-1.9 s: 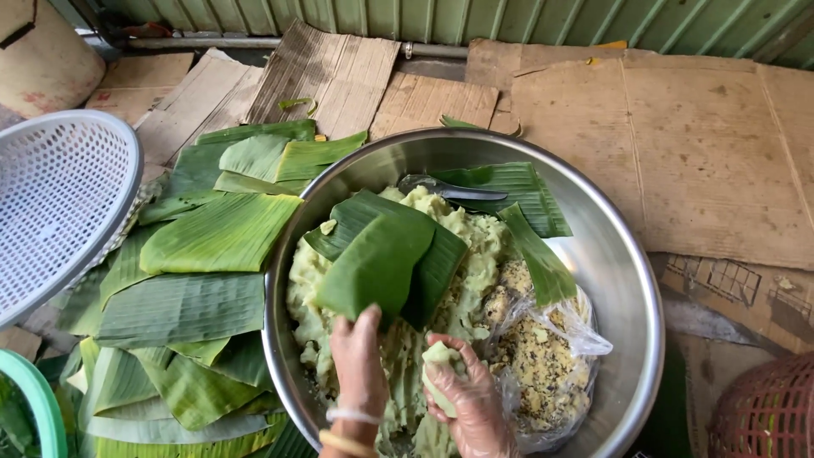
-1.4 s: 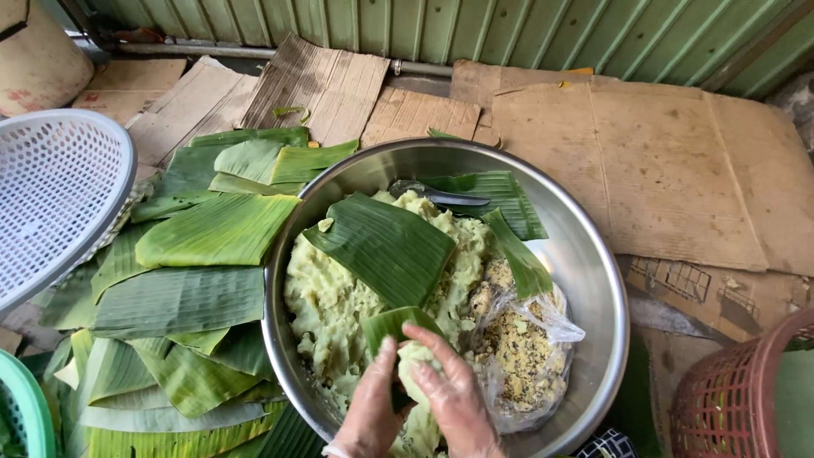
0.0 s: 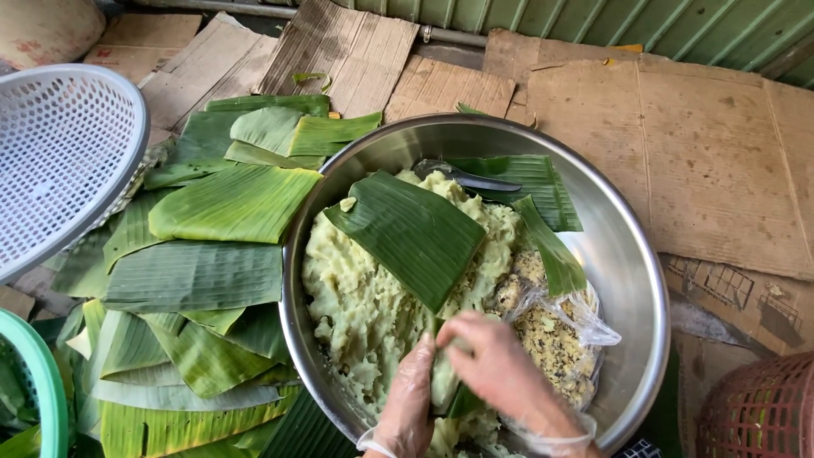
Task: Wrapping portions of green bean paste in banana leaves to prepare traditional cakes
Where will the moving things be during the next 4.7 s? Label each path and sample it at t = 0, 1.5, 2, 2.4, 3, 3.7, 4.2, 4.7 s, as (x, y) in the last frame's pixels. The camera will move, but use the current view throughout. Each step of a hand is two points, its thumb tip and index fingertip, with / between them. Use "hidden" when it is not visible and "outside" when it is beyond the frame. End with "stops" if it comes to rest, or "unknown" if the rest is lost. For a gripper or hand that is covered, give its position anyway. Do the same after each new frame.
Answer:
light green banana leaf wrapper: (455, 382) (440, 346) (453, 367) (424, 359) (416, 384) (412, 371) hidden hidden
portion of green bean paste: (443, 378) (421, 360) hidden hidden hidden hidden hidden hidden
dark green banana leaf piece: (410, 235) (410, 235) (410, 235) (410, 235) (410, 235) (410, 235) (421, 236) (542, 231)
left hand: (429, 338)/(452, 335) (394, 335)/(426, 336) (412, 335)/(427, 334) (415, 343)/(427, 316) (385, 329)/(405, 352) (391, 330)/(412, 347) outside/(42, 442) outside
right hand: (455, 349)/(445, 345) (451, 409)/(439, 383) (466, 400)/(471, 393) (436, 385)/(427, 353) (403, 402)/(402, 381) (410, 381)/(422, 348) (460, 290)/(482, 270) (590, 295)/(597, 288)

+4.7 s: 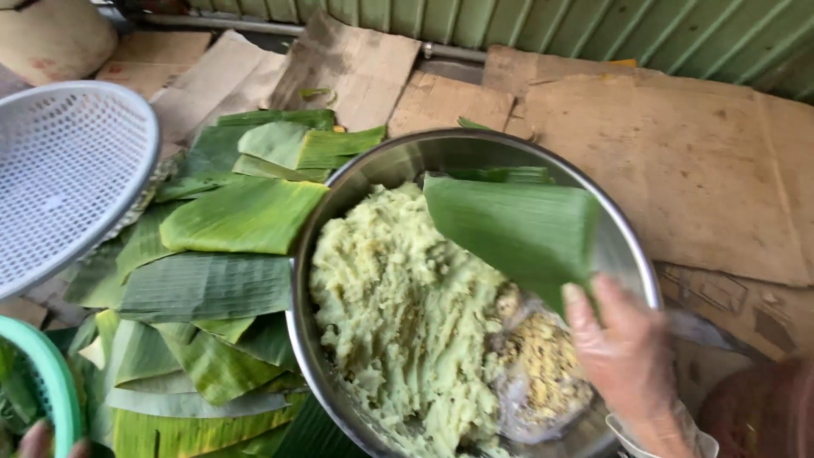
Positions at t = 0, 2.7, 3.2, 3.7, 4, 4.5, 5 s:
rectangular banana leaf piece: (509, 176) (485, 165) (486, 164) (545, 189) (593, 266) (565, 417) (543, 402)
right hand: (576, 295)/(582, 287) (519, 196)/(506, 179) (521, 182)/(516, 166) (577, 214)/(580, 198) (653, 297)/(639, 291) (631, 424)/(596, 400) (795, 457)/(788, 423)

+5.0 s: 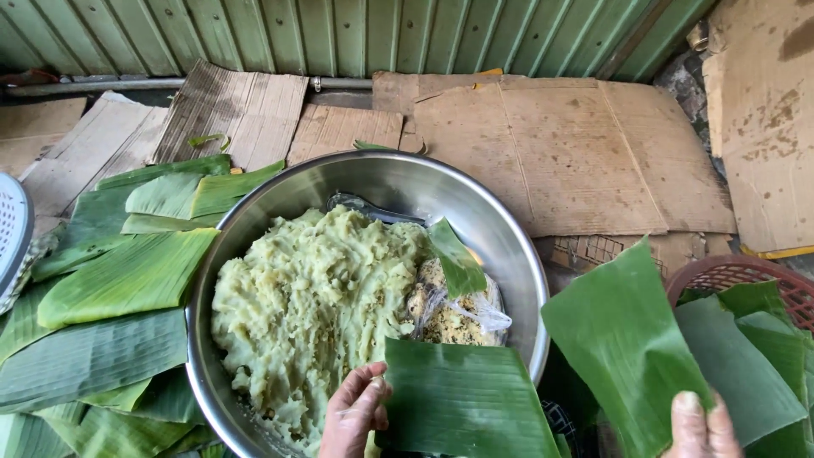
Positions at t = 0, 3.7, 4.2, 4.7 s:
rectangular banana leaf piece: (460, 401) hidden hidden (262, 319)
pointed banana leaf strip: hidden (525, 433) (525, 433) (501, 417)

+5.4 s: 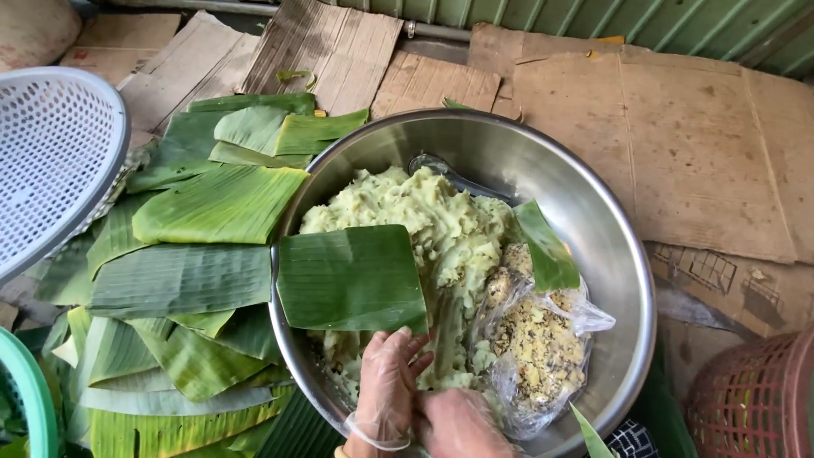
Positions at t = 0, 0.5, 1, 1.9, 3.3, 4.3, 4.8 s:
portion of green bean paste: hidden (442, 433) (447, 424) hidden (450, 410) stops
left hand: (405, 332)/(408, 329) (405, 335)/(408, 330) (410, 329)/(409, 330) (412, 327)/(413, 326) (418, 326)/(420, 325) (422, 326)/(428, 309) (422, 325)/(429, 311)
right hand: (421, 425)/(419, 425) (429, 434)/(440, 443) (426, 419)/(439, 427) (430, 426)/(433, 414) (440, 414)/(438, 408) stops

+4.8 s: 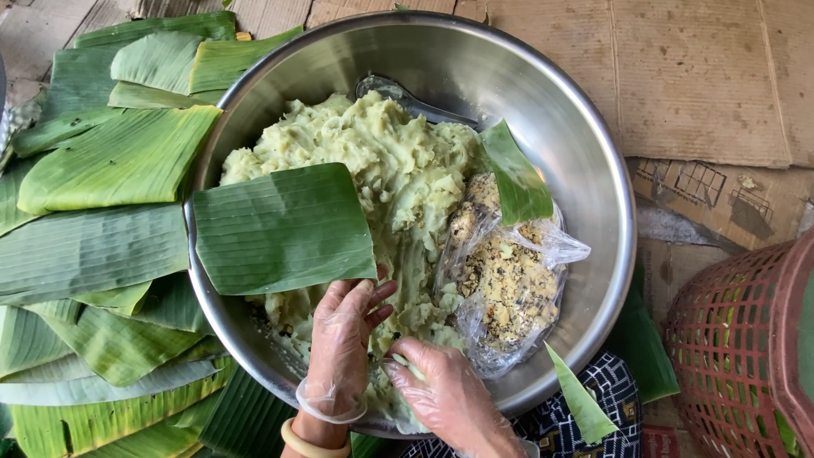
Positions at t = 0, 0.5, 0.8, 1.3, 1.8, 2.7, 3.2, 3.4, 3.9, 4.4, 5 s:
portion of green bean paste: (408, 368) (408, 367) (410, 367) (410, 368) (410, 368) (409, 370) (398, 385) (412, 370) (403, 381) stops
left hand: (367, 286)/(376, 270) (365, 283)/(374, 267) (363, 284)/(367, 285) (364, 286)/(373, 274) (366, 285)/(373, 271) (367, 286)/(378, 270) (369, 285)/(378, 267) stops
right hand: (394, 373)/(392, 367) (394, 373)/(395, 371) (394, 371)/(395, 368) (393, 372)/(396, 368) (392, 373)/(395, 371) (393, 376)/(393, 369) (386, 389)/(395, 394) (390, 363)/(405, 379) (386, 384)/(392, 388) (388, 402)/(390, 398) (391, 394)/(394, 389)

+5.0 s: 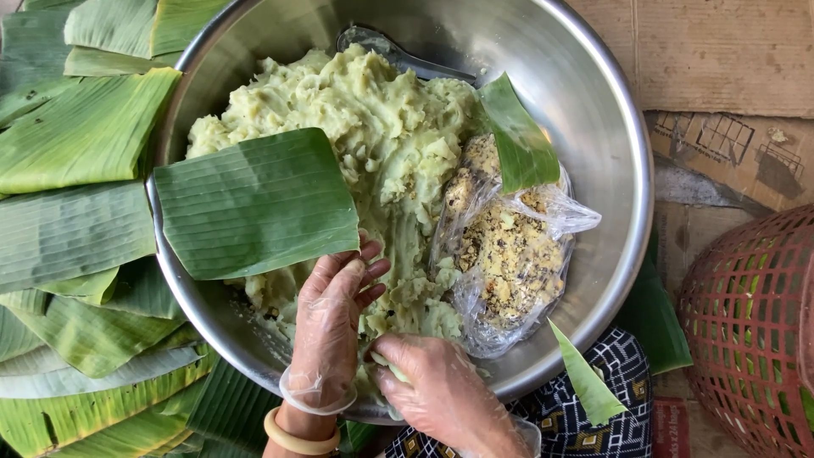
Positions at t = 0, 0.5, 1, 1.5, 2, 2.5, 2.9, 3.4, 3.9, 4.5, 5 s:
portion of green bean paste: (392, 368) (395, 365) (395, 364) (395, 362) (396, 362) (395, 362) (395, 361) (403, 367) (403, 366) (387, 375) (436, 353)
left hand: (358, 265)/(367, 243) (360, 267)/(369, 241) (360, 267)/(370, 240) (361, 269)/(368, 239) (363, 270)/(371, 238) (366, 271)/(374, 239) (367, 273)/(374, 239) (402, 288)/(409, 254) (402, 290)/(411, 255) (370, 268)/(376, 240) (356, 262)/(362, 236)
right hand: (382, 376)/(384, 372) (381, 375)/(385, 370) (381, 374)/(387, 370) (382, 373)/(387, 368) (379, 373)/(381, 367) (378, 372)/(375, 363) (376, 371)/(374, 366) (379, 377)/(388, 376) (381, 377)/(389, 376) (369, 380)/(375, 380) (414, 360)/(415, 373)

